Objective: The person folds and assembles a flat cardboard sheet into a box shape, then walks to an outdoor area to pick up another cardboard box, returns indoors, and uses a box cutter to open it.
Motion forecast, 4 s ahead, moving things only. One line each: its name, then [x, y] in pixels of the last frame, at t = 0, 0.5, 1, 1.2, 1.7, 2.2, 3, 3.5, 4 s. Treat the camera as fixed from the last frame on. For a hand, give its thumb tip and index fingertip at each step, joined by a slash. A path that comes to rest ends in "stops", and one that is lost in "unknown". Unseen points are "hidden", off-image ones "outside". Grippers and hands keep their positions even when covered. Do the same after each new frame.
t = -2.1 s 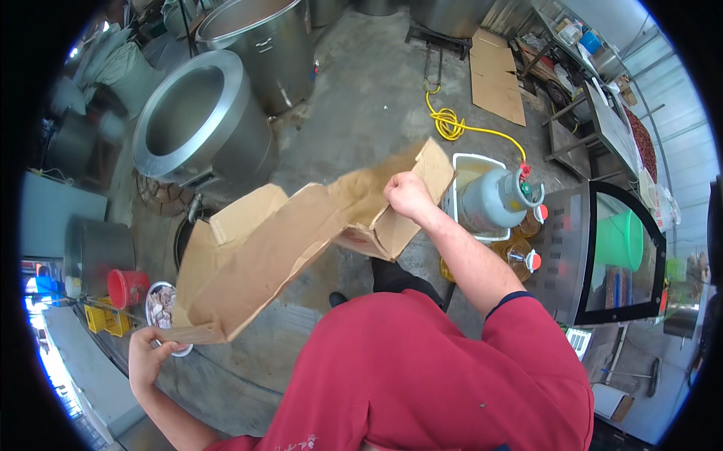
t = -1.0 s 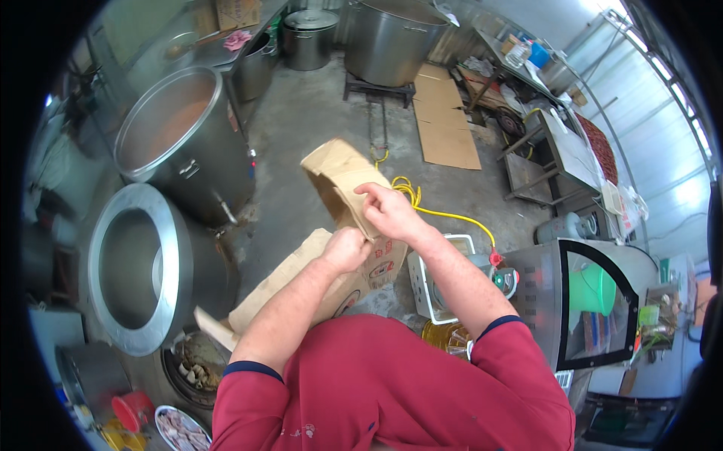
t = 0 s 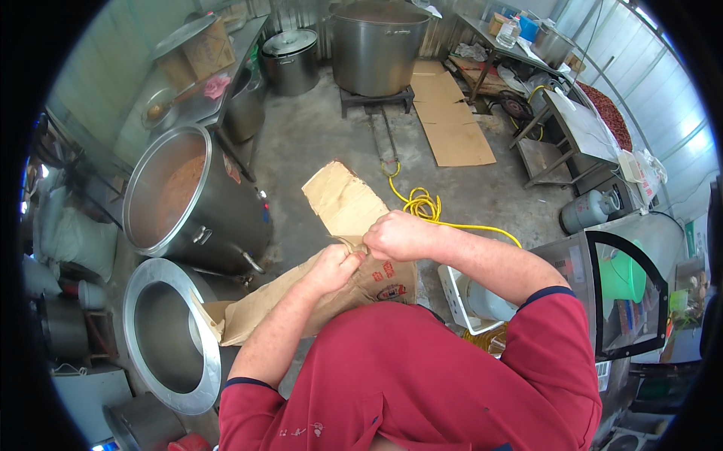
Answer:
stained brown cardboard box: [339, 242] [319, 263] [348, 258] [358, 259] [359, 287] [377, 292] [377, 274] [368, 241] [383, 249]
left hand: [362, 254]/[362, 258] [373, 270]/[373, 271] [354, 286]/[355, 286] [364, 283]/[361, 280] [383, 324]/[386, 312] [384, 337]/[396, 322] [331, 306]/[342, 295] [331, 250]/[327, 225] [379, 228]/[376, 226]
right hand: [375, 251]/[380, 245] [376, 262]/[388, 250] [420, 178]/[414, 195] [429, 183]/[422, 192] [470, 231]/[469, 234] [432, 191]/[434, 180] [512, 218]/[515, 225] [401, 218]/[396, 208] [381, 199]/[379, 195]

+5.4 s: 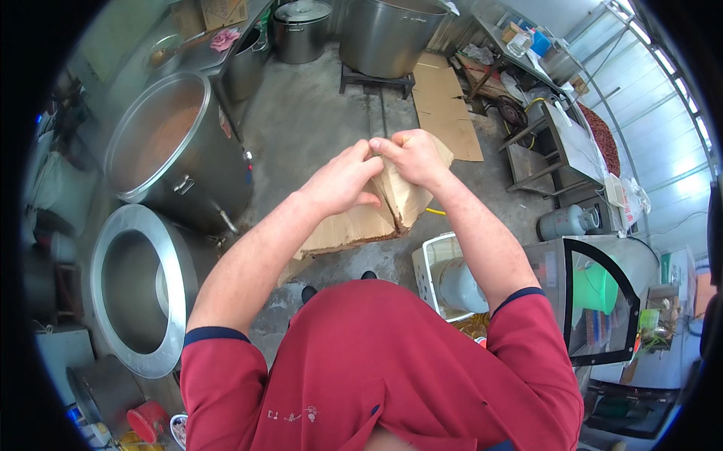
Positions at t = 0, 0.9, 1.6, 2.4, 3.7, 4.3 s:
stained brown cardboard box: [367, 214] [388, 191] [400, 190] [436, 191] [369, 214] [357, 216]
left hand: [376, 200]/[373, 174] [353, 184]/[353, 182] [368, 248]/[358, 244] [367, 142]/[379, 103] [346, 185]/[328, 176] [349, 178]/[338, 181]
right hand: [373, 143]/[395, 160] [424, 115]/[435, 132] [468, 90]/[464, 119] [370, 130]/[374, 139] [341, 173]/[329, 174] [372, 171]/[367, 190]

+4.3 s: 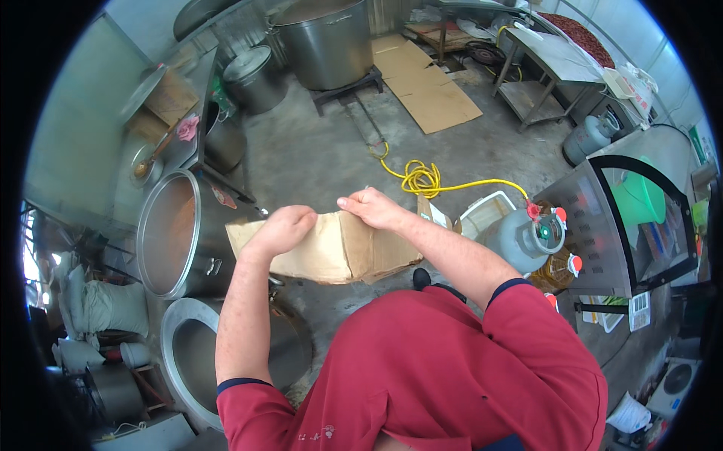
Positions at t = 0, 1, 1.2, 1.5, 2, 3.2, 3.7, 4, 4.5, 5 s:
stained brown cardboard box: [345, 246] [324, 275] [329, 278] [294, 305] [304, 295] [297, 297] [297, 270] [279, 263] [339, 221] [336, 221]
left hand: [318, 219]/[314, 223] [318, 212]/[324, 205] [318, 205]/[326, 199] [311, 221]/[317, 209] [321, 204]/[321, 195] [301, 198]/[297, 197] [258, 217]/[253, 213] [223, 239]/[205, 223] [264, 221]/[260, 220] [225, 211]/[220, 208]
right hand: [339, 199]/[348, 216] [326, 207]/[321, 196] [321, 183]/[323, 181] [301, 196]/[309, 196] [312, 184]/[326, 188] [323, 161]/[334, 170] [325, 158]/[327, 166] [303, 175]/[305, 191] [294, 200]/[297, 204] [360, 212]/[348, 198]

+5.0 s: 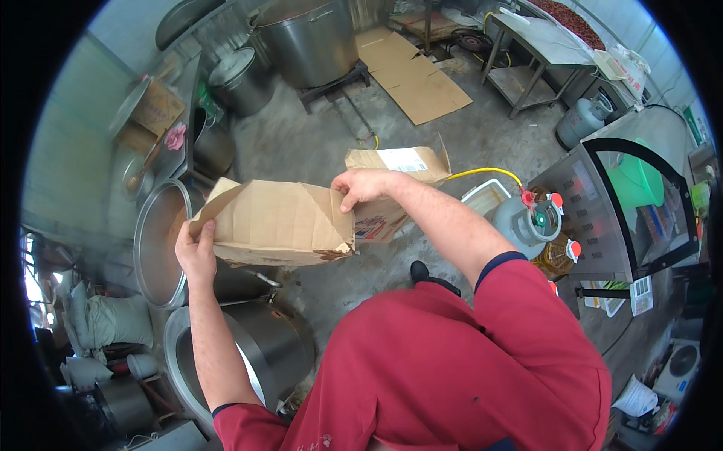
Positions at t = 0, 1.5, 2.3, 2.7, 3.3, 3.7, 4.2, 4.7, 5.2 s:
stained brown cardboard box: [322, 223] [322, 239] [347, 237] [346, 232] [339, 240] [343, 246] [348, 243] [347, 213] [326, 222]
left hand: [210, 222]/[206, 219] [324, 228]/[305, 217] [321, 223]/[315, 228] [321, 212]/[320, 222] [307, 223]/[310, 233] [311, 213]/[320, 237] [310, 218]/[321, 231] [293, 253]/[306, 259] [264, 268]/[279, 269]
right hand: [346, 212]/[333, 199] [339, 212]/[334, 212] [325, 220]/[321, 216] [331, 212]/[328, 206] [314, 222]/[318, 215] [319, 224]/[324, 222] [322, 220]/[324, 218] [363, 158]/[366, 162] [311, 187]/[314, 182]

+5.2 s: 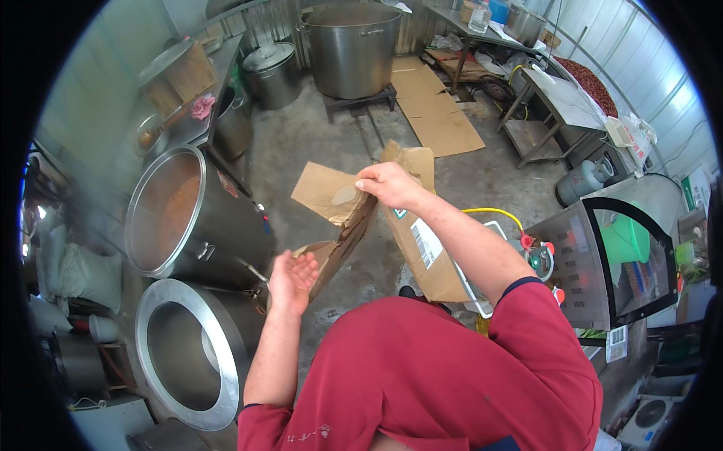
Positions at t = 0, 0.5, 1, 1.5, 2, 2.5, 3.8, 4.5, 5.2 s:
stained brown cardboard box: [364, 220] [346, 200] [365, 130] [359, 97] [325, 99] [313, 102] [320, 118] [334, 149] [340, 146]
left hand: [289, 252]/[303, 256] [273, 256]/[281, 252] [314, 130]/[313, 139] [289, 102]/[294, 105] [282, 102]/[286, 104] [276, 84]/[280, 84] [309, 160]/[307, 162] [362, 180]/[353, 174] [367, 182]/[362, 171]
right hand: [361, 183]/[360, 180] [365, 209]/[363, 203] [404, 153]/[403, 157] [370, 141]/[371, 138] [367, 183]/[370, 185] [376, 180]/[379, 184] [385, 183]/[388, 188] [389, 179]/[390, 180] [384, 161]/[389, 161]

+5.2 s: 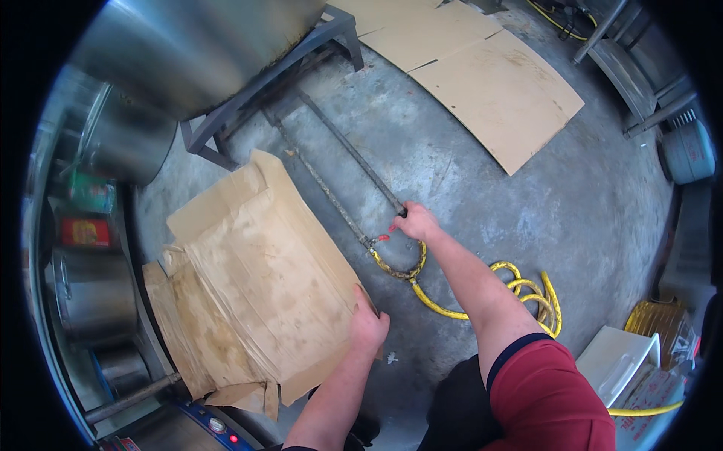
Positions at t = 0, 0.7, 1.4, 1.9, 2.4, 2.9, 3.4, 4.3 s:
stained brown cardboard box: [254, 288] [270, 282] [296, 276] [288, 276] [286, 276] [304, 274] [304, 274] [305, 266]
twin-pipe gas burner with yellow hose: [361, 201] [362, 197] [362, 187] [364, 192] [361, 194] [370, 191] [377, 189] [379, 189]
left hand: [379, 316]/[352, 286] [396, 297]/[377, 267] [415, 280]/[412, 272] [373, 304]/[336, 280] [346, 300]/[321, 269] [358, 258]/[352, 247] [362, 232]/[372, 235] [351, 230]/[367, 232]
right hand: [397, 221]/[407, 210] [402, 207]/[409, 202] [404, 194]/[414, 187] [403, 192]/[413, 187] [409, 187]/[419, 187] [402, 192]/[414, 193] [397, 196]/[405, 198] [409, 252]/[410, 255]

